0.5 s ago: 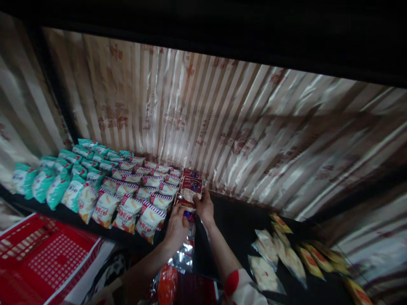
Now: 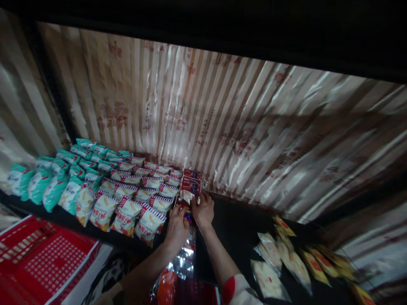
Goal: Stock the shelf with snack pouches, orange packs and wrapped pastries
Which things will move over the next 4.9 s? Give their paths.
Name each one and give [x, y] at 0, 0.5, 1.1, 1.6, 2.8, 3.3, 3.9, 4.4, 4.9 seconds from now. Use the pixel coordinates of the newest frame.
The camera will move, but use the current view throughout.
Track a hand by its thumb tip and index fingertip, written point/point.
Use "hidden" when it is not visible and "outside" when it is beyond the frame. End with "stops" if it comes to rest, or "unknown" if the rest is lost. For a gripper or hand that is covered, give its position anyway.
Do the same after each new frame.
left hand: [182, 220]/[185, 208] [182, 220]/[185, 208] [182, 221]/[187, 211] [182, 221]/[187, 211] outside unknown
right hand: [195, 199]/[198, 192] [182, 187]/[185, 180] [182, 187]/[185, 182] [183, 187]/[185, 182] outside unknown

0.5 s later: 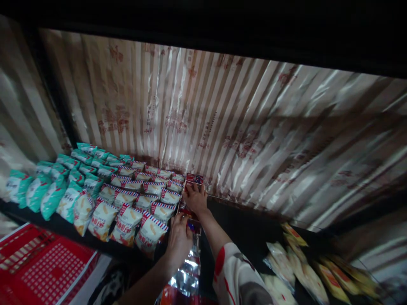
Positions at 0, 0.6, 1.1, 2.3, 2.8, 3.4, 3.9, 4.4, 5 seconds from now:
red and silver snack pouch: [193, 190] [192, 191] [192, 193] [192, 202] stops
left hand: [185, 229]/[188, 216] [185, 230]/[190, 220] [185, 230]/[190, 219] outside unknown
right hand: [184, 193]/[187, 186] [185, 193]/[187, 187] [185, 193]/[187, 188] outside unknown

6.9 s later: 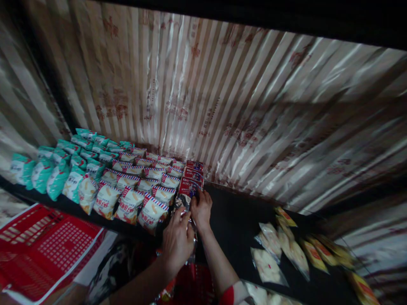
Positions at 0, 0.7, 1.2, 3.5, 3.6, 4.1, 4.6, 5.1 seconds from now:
red and silver snack pouch: hidden hidden hidden outside outside [186, 276] [197, 280] [207, 255]
left hand: [186, 226]/[190, 212] [187, 226]/[192, 210] [187, 225]/[191, 208] [160, 294]/[159, 298] [167, 283]/[164, 286] [167, 289]/[167, 271] [188, 277]/[189, 268] [188, 277]/[188, 246]
right hand: [196, 198]/[198, 189] [183, 185]/[187, 177] [183, 185]/[185, 179] outside outside outside/[187, 298] [209, 283]/[205, 276] [216, 259]/[215, 253]

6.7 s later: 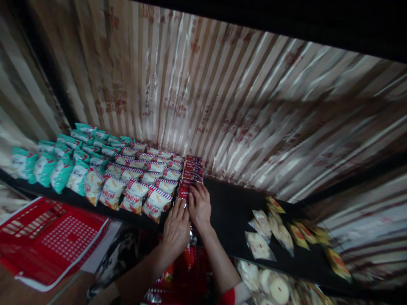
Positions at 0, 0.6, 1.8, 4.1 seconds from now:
right hand: [192, 194]/[190, 187] [186, 186]/[186, 179] [184, 186]/[184, 178] unknown

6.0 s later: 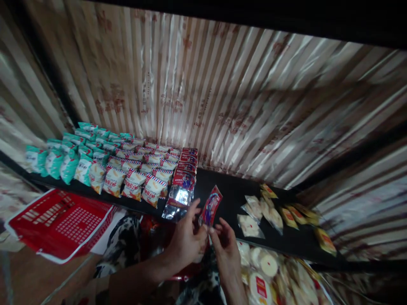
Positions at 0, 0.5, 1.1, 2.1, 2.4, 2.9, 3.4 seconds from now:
red and silver snack pouch: [209, 213] [224, 208] [200, 201] [191, 171] [189, 165] [189, 163] [188, 167]
left hand: [204, 227]/[200, 204] [218, 231]/[224, 218] [188, 207]/[192, 197] [186, 184]/[189, 176] [185, 179]/[188, 171] [185, 180]/[187, 171] [179, 183]/[184, 178]

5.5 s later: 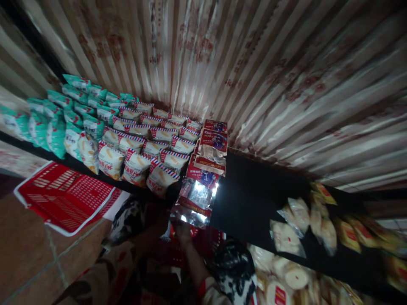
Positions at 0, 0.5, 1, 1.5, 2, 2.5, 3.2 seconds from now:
red and silver snack pouch: hidden hidden [170, 268] [193, 299] [213, 295] [255, 289] [240, 268]

